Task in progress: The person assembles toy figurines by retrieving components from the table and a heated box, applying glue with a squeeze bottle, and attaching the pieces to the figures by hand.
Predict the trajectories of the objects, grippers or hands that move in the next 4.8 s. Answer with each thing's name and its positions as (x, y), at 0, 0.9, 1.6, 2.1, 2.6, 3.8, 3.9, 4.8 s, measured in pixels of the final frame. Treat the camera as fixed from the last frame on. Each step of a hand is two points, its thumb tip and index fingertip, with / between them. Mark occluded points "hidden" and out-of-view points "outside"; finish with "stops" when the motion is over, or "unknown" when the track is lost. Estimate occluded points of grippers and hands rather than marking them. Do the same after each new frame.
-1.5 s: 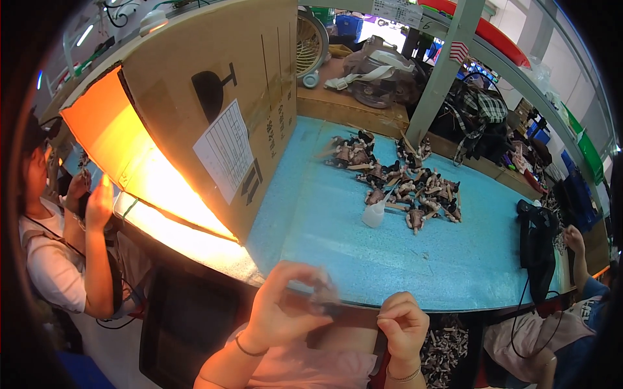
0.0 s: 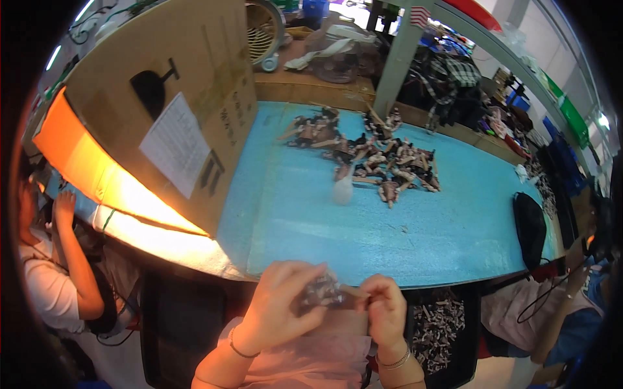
translucent white glue squeeze bottle: (343, 190) (343, 190) (343, 188) (425, 190) (448, 278) (425, 333) (431, 333) (422, 334)
brown and black toy figurine: (321, 291) (402, 190) (395, 185) stops
brown and black toy figurine: (389, 189) hidden (339, 242) (333, 242) (324, 263) (316, 274) (316, 274) (306, 272)
left hand: (313, 305)/(323, 267) (394, 209)/(392, 190) (335, 250)/(327, 233) (336, 251)/(333, 230) (326, 273)/(312, 255) (320, 284)/(298, 277) (320, 283)/(298, 276) (320, 281)/(296, 261)
right hand: (370, 298)/(362, 303) (446, 295)/(449, 284) (351, 186)/(356, 173) (411, 192)/(414, 184) (454, 290)/(449, 267) (408, 372)/(429, 318) (412, 373)/(432, 319) (406, 373)/(426, 318)

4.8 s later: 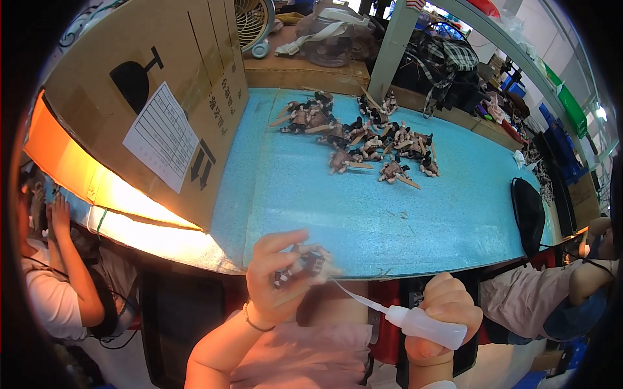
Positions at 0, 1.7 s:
translucent white glue squeeze bottle: (429, 328) (398, 230)
brown and black toy figurine: (306, 265) (282, 268)
left hand: (320, 273)/(295, 253) (305, 278)/(276, 259)
right hand: (414, 369)/(432, 311) (388, 239)/(397, 229)

